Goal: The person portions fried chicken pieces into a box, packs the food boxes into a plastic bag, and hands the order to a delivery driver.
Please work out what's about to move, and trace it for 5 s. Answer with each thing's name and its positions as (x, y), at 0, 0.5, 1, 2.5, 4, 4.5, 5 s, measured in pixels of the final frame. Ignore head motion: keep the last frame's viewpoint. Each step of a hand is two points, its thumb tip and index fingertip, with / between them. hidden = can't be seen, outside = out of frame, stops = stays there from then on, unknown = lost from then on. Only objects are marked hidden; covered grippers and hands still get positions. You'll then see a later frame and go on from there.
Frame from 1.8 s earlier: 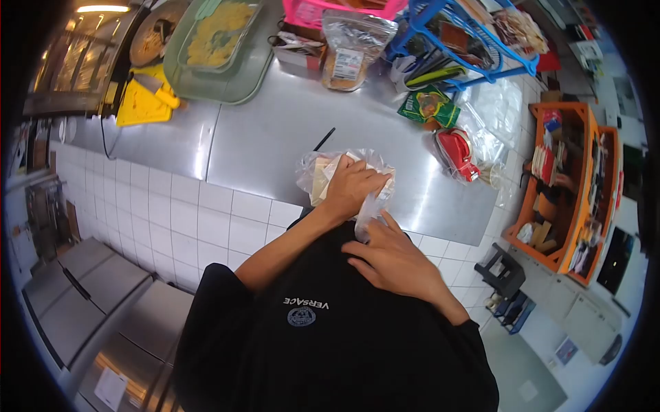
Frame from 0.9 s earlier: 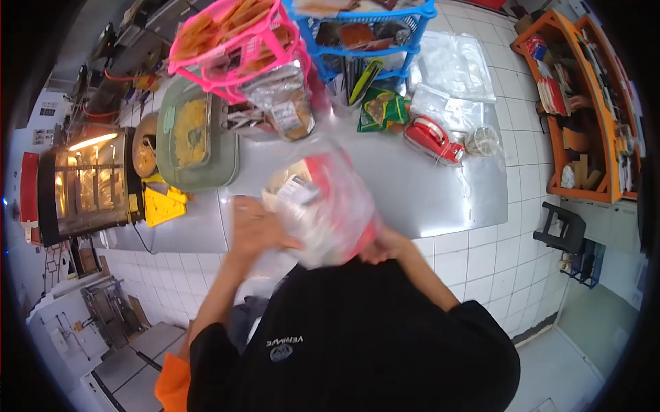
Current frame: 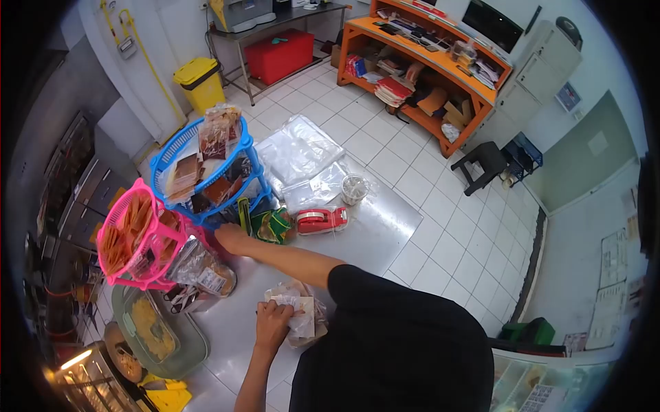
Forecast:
clear plastic bag of red and cream food boxes: (297, 312) (288, 305) (288, 306) (286, 312) (284, 315) stops
left hand: (288, 316)/(289, 316) (288, 324)/(276, 315) (293, 333)/(281, 325) (281, 316)/(277, 315) (297, 335)/(291, 324) (295, 342)/(284, 344) (271, 329)/(266, 330)
right hand: (224, 239)/(224, 238) (301, 337)/(302, 339) (291, 324)/(289, 327) (288, 312)/(280, 308) (277, 294)/(280, 295) (223, 236)/(224, 234) (222, 236)/(222, 233)

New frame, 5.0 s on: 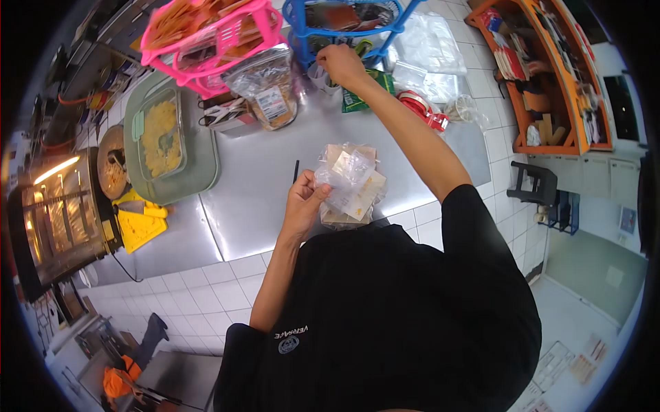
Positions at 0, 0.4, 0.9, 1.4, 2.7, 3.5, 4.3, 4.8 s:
clear plastic bag of red and cream food boxes: (350, 183) (359, 182) (380, 171) (421, 160) (389, 180) (370, 181) stops
drink cup in a small clear bag: (463, 109) (463, 109) (463, 109) (476, 108) (428, 172) (416, 167) (428, 164) (428, 163)
white zip tie: hidden hidden (518, 129) (492, 119) (445, 168) hidden hidden hidden
left hand: (333, 188)/(325, 186) (355, 182)/(346, 177) (363, 179)/(359, 167) (491, 126)/(488, 109) (386, 191)/(372, 185) (419, 167)/(405, 170) (405, 168)/(408, 169) (395, 171)/(394, 174)
right hand: (320, 62)/(321, 60) (412, 89)/(412, 92) (510, 130)/(509, 129) (493, 123)/(491, 119) (434, 169)/(436, 174) (414, 167)/(403, 158) (433, 123)/(435, 143) (418, 132)/(418, 146)

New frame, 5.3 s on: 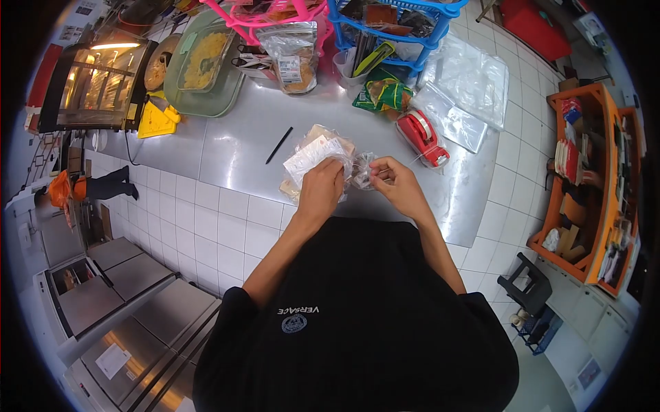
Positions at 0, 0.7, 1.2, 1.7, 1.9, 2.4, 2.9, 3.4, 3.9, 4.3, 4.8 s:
white zip tie: (371, 171) (361, 172) (355, 178) (363, 177) (363, 177) (362, 175) (362, 176) (361, 174) (364, 176) (366, 175) (380, 183)
left hand: (340, 171)/(340, 171) (339, 178)/(339, 169) (344, 173)/(343, 171) (354, 178)/(358, 168) (353, 178)/(359, 168) (353, 179)/(360, 169) (353, 178)/(360, 167) (354, 178)/(360, 168) (356, 181)/(359, 173) (358, 182)/(358, 175) (333, 188)/(332, 170)
right hand: (372, 180)/(373, 166) (374, 177)/(376, 170) (365, 179)/(366, 182) (366, 181)/(370, 175) (367, 180)/(369, 174) (366, 180)/(367, 174) (366, 179)/(368, 174) (366, 177)/(365, 175) (367, 177)/(365, 177) (378, 175)/(377, 175) (373, 179)/(366, 161)

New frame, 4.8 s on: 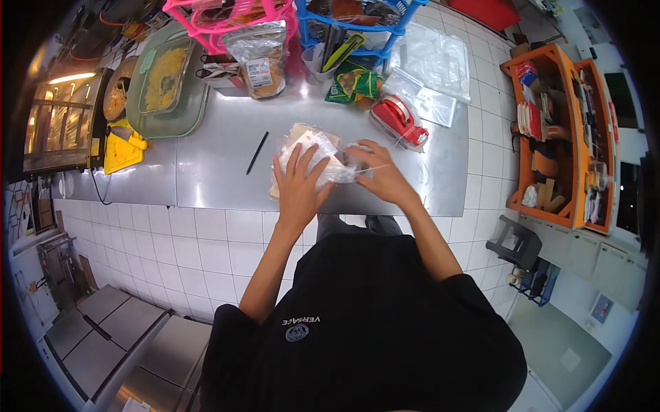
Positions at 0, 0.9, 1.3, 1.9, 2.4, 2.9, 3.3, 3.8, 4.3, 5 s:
clear plastic bag of red and cream food boxes: (309, 158) (548, 212) (600, 167) (602, 137) (592, 146) (616, 157) (625, 163) (620, 171) stops
drink cup in a small clear bag: (356, 161) (580, 182) (617, 191) (614, 166) (603, 166) (624, 174) (632, 175) (625, 181) stops
white zip tie: (375, 168) (601, 171) (633, 177) hidden hidden hidden hidden hidden hidden hidden
left hand: (331, 181)/(327, 164) (593, 202)/(588, 199) (627, 139)/(626, 136) (618, 134)/(618, 133) (607, 157)/(606, 159) (630, 164)/(630, 166) (640, 170)/(638, 171) (633, 177)/(633, 177) (620, 154)/(621, 153) (595, 132)/(596, 129)
right hand: (367, 166)/(357, 149) (598, 220)/(595, 215) (629, 185)/(628, 180) (618, 160)/(616, 158) (605, 167)/(602, 167) (626, 178)/(624, 178) (636, 180)/(634, 179) (629, 184)/(627, 184) (626, 181)/(626, 188) (623, 179)/(624, 191)

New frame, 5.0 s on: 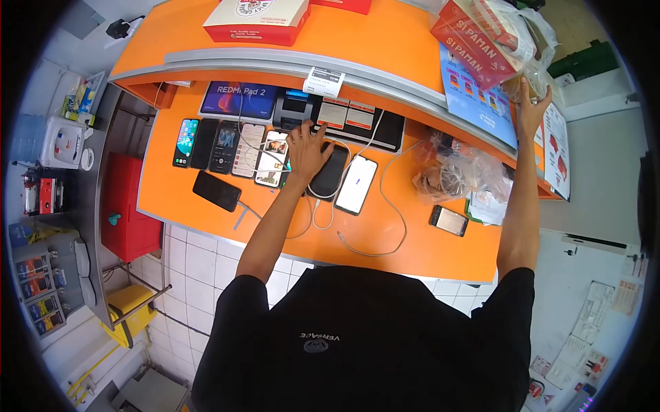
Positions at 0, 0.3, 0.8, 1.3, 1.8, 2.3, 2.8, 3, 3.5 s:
drink cup in a small clear bag: (526, 84) (528, 87) (525, 88) (528, 87) (539, 87) (535, 73) (536, 73) (537, 73) hidden
left hand: (333, 143)/(324, 124) (330, 139)/(326, 122) (329, 139)/(326, 122) (329, 159)/(323, 143) (483, 109)/(468, 63) (512, 94)/(480, 41) (530, 130)/(519, 119) (491, 219)/(471, 226) (442, 315)/(466, 296)
right hand: (523, 79)/(546, 87) (522, 78)/(547, 87) (524, 78)/(546, 88) (524, 78)/(546, 88) (525, 83)/(552, 91) (524, 74)/(545, 75) (523, 75)/(549, 77) (521, 76)/(547, 77) (462, 283)/(446, 258)

